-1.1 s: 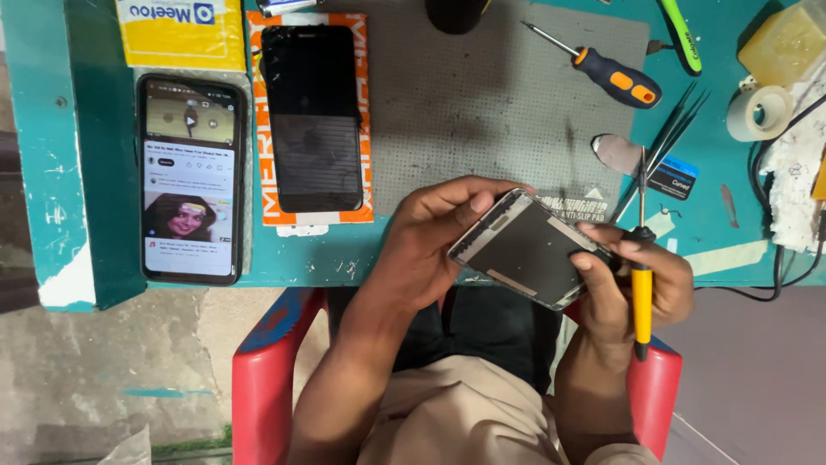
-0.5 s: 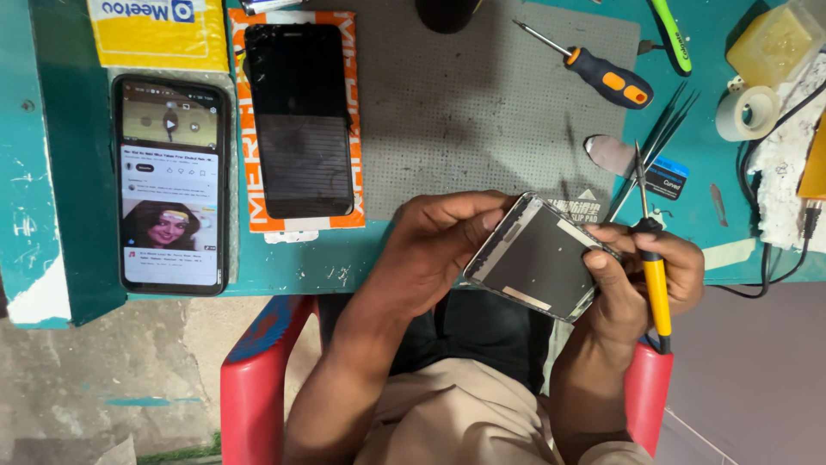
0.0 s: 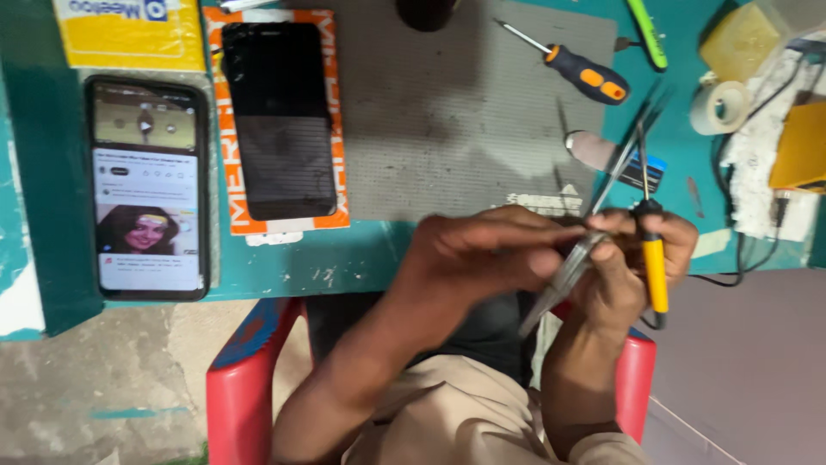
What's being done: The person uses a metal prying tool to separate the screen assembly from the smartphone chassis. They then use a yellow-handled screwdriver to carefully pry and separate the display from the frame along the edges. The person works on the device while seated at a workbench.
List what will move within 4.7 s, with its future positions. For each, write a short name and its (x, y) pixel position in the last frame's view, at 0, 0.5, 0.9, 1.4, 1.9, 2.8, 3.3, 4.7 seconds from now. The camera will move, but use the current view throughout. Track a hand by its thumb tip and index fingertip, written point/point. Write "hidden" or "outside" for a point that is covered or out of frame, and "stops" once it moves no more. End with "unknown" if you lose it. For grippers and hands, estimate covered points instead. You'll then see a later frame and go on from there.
opened smartphone chassis: (563, 279) (607, 284) (595, 279) (594, 275) (590, 273) (606, 282) (611, 280) (608, 286)
yellow-handled screwdriver-like tool: (652, 235) (654, 255) (651, 263) (646, 266) (643, 268) (654, 269) (662, 262) (661, 266)
left hand: (542, 270)/(561, 235) (680, 384)/(676, 329) (697, 382)/(700, 335) (691, 368)/(682, 327) (685, 360)/(674, 323) (690, 366)/(680, 326) (689, 384)/(680, 332) (694, 411)/(660, 332)
right hand: (610, 246)/(650, 228) (649, 285)/(656, 265) (654, 305)/(654, 277) (646, 318)/(646, 289) (639, 325)/(642, 296) (645, 337)/(647, 293) (632, 324)/(654, 285) (631, 318)/(660, 284)

